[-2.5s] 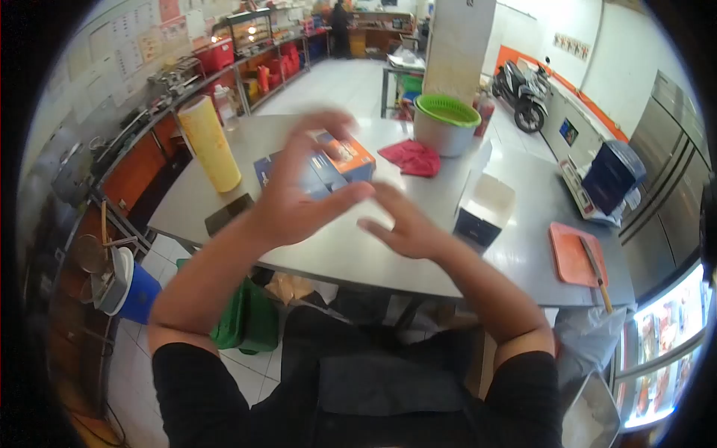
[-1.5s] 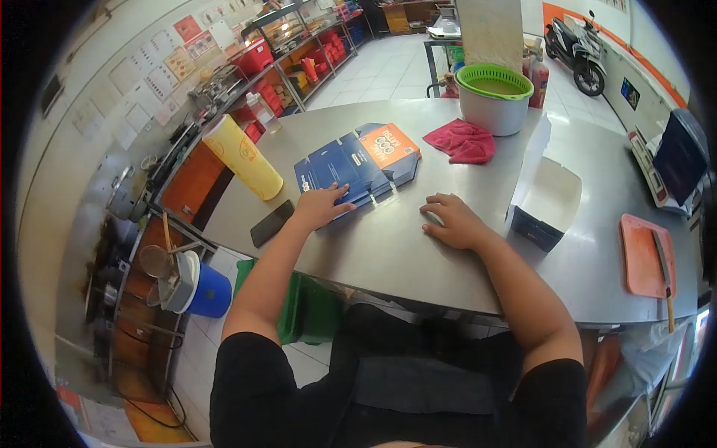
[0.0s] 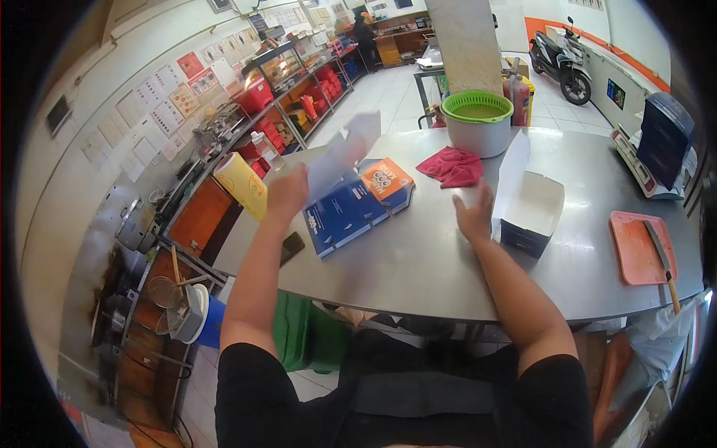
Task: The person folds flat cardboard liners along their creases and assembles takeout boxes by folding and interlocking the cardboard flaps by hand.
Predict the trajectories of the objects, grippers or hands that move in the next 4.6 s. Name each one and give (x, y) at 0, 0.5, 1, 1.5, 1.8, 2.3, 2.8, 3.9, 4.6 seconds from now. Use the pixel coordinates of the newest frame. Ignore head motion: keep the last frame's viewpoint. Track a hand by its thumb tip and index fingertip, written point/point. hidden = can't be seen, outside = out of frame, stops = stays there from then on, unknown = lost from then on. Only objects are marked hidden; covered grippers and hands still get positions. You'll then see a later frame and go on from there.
flat blue and white cardboard box blank: (339, 157) (406, 202) (439, 250) (437, 241) (437, 241) (437, 241) (437, 241) hidden hidden
flat blue and white cardboard box blank: (356, 204) (356, 204) (356, 204) (356, 204) (357, 203) (359, 198) (326, 152) (439, 244) (441, 244)
left hand: (306, 172)/(301, 174) (335, 219)/(345, 221) (378, 249)/(375, 238) (337, 242)/(332, 231) (339, 238)/(334, 232) (329, 223)/(326, 222) (275, 148)/(275, 146) (383, 259)/(376, 245) (346, 238)/(343, 225)
right hand: (453, 197)/(482, 176) (520, 176)/(540, 187) (491, 181)/(501, 175) (493, 180)/(498, 177) (491, 180)/(497, 178) (490, 181)/(496, 178) (487, 184)/(492, 180) (498, 180)/(500, 178) (495, 180)/(498, 179)

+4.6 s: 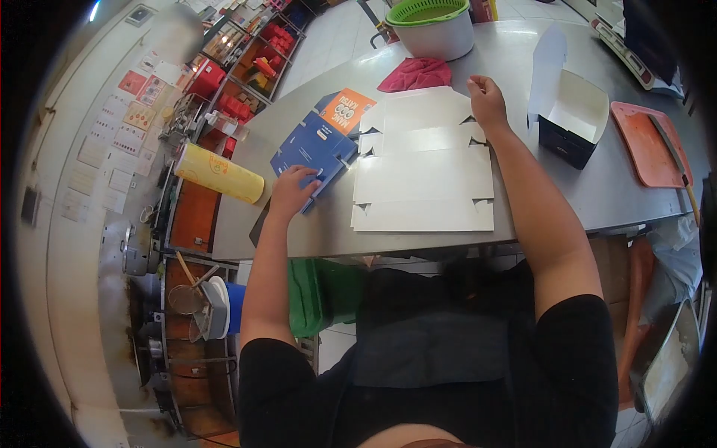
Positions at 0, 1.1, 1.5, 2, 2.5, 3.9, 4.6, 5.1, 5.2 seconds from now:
flat blue and white cardboard box blank: (319, 143) (319, 143) (319, 143) (319, 143) (321, 140) (428, 170) (409, 167) (409, 171) (408, 180)
left hand: (319, 185)/(313, 172) (318, 185)/(314, 177) (316, 184)/(315, 178) (317, 185)/(316, 179) (310, 174)/(311, 166) (374, 227)/(366, 203) (372, 240)/(358, 212) (370, 246)/(360, 218) (367, 255)/(359, 227)
right hand: (467, 80)/(470, 79) (466, 80)/(469, 78) (465, 83)/(468, 79) (465, 84)/(467, 79) (464, 84)/(467, 80) (470, 203)/(476, 179) (469, 235)/(479, 203) (476, 235)/(481, 204) (478, 244)/(481, 214)

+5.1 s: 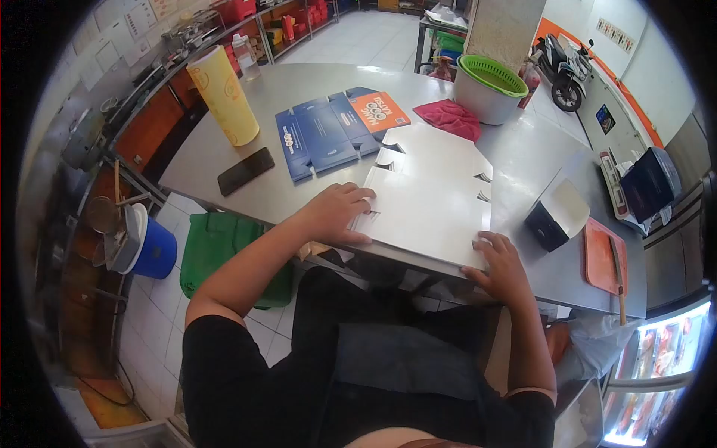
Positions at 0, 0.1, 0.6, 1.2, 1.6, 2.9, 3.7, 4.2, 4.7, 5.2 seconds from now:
flat blue and white cardboard box blank: (429, 195) (426, 202) (424, 210) (422, 205) (426, 211) (433, 205) (431, 210) (444, 201) (444, 214) (444, 217)
left hand: (366, 244)/(364, 214) (361, 252)/(362, 222) (353, 257)/(355, 225) (356, 256)/(359, 221) (356, 263)/(362, 237) (401, 262)/(401, 254) (366, 261)/(368, 237) (393, 238)/(392, 213) (365, 247)/(369, 235) (299, 175)/(295, 166)
right hand: (467, 270)/(478, 248) (468, 278)/(477, 255) (467, 292)/(475, 262) (463, 288)/(477, 255) (469, 293)/(473, 268) (442, 277)/(447, 255) (462, 284)/(463, 262) (494, 266)/(495, 257) (474, 285)/(478, 275) (468, 291)/(476, 276)

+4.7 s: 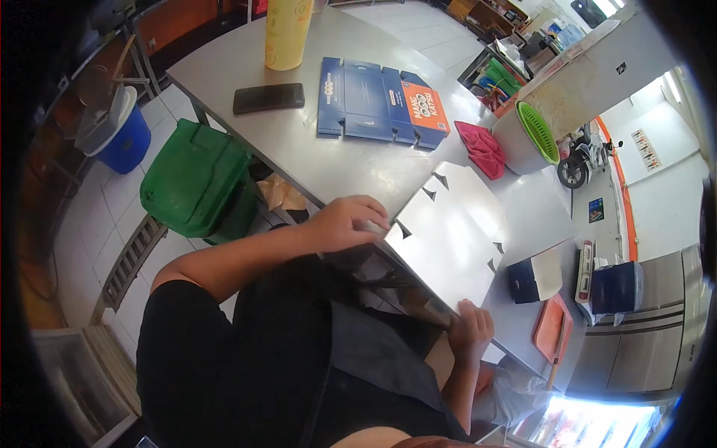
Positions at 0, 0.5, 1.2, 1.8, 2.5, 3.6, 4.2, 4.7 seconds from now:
flat blue and white cardboard box blank: (379, 103) (379, 103) (383, 103) (404, 53) (434, 267) (452, 237) stops
open dark blue takeout box: (536, 276) (536, 276) (536, 276) (536, 276) (536, 276) (536, 276) (551, 272) (561, 284)
left hand: (377, 238)/(386, 228) (330, 131)/(329, 119) (329, 126)/(328, 119) (348, 39)/(343, 38) (387, 233)/(391, 224) (400, 268)/(405, 236) (396, 267)/(404, 235) (403, 267)/(404, 236)
right hand: (454, 311)/(462, 304) (444, 314)/(458, 304) (443, 315)/(459, 303) (443, 315)/(459, 305) (461, 322)/(475, 310) (503, 300)/(515, 295) (535, 302)/(542, 300) (453, 313)/(473, 297)

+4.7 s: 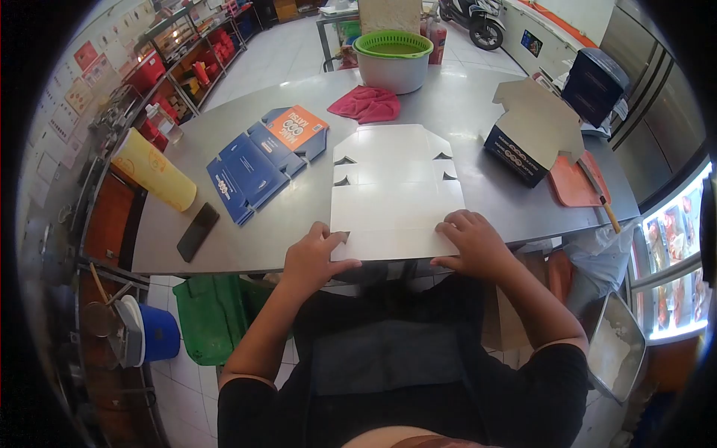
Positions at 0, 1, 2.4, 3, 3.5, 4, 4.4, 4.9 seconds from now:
flat blue and white cardboard box blank: (395, 194) (389, 199) (383, 190) (387, 197) (386, 201) (396, 239) (392, 234) (392, 233)
left hand: (358, 263)/(341, 239) (346, 265)/(338, 249) (369, 250)/(363, 241) (378, 234)/(363, 223) (373, 255)/(360, 245) (368, 311)/(366, 300) (332, 298)/(345, 252) (341, 310)/(350, 257)
right hand: (437, 260)/(445, 231) (440, 256)/(440, 226) (420, 246)/(423, 234) (410, 232)/(420, 230) (409, 259)/(420, 241) (457, 273)/(444, 252) (456, 283)/(445, 250) (465, 280)/(448, 244)

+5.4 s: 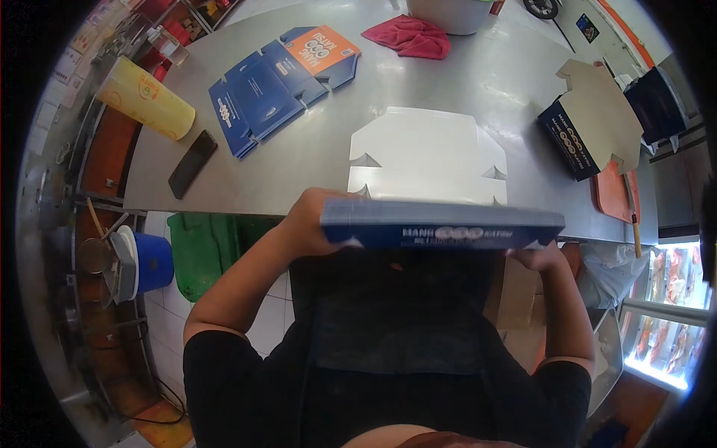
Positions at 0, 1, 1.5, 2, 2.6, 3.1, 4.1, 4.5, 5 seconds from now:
flat blue and white cardboard box blank: (430, 190) (433, 161) (439, 203) (430, 174) (438, 126) (406, 167) (411, 166) (416, 152) (417, 146)
left hand: (366, 233)/(374, 212) (380, 169)/(375, 159) (427, 271)/(428, 217) (329, 130)/(336, 128) (345, 132)/(325, 99) (335, 120)/(338, 136) (423, 238)/(425, 225) (425, 212)/(425, 203) (424, 198)/(426, 191)
right hand: (499, 255)/(498, 225) (486, 166)/(488, 163) (524, 205)/(519, 174) (512, 193)/(518, 172) (508, 161)/(509, 148) (485, 156)/(501, 146) (458, 247)/(456, 226) (460, 218)/(459, 208) (461, 209)/(463, 202)

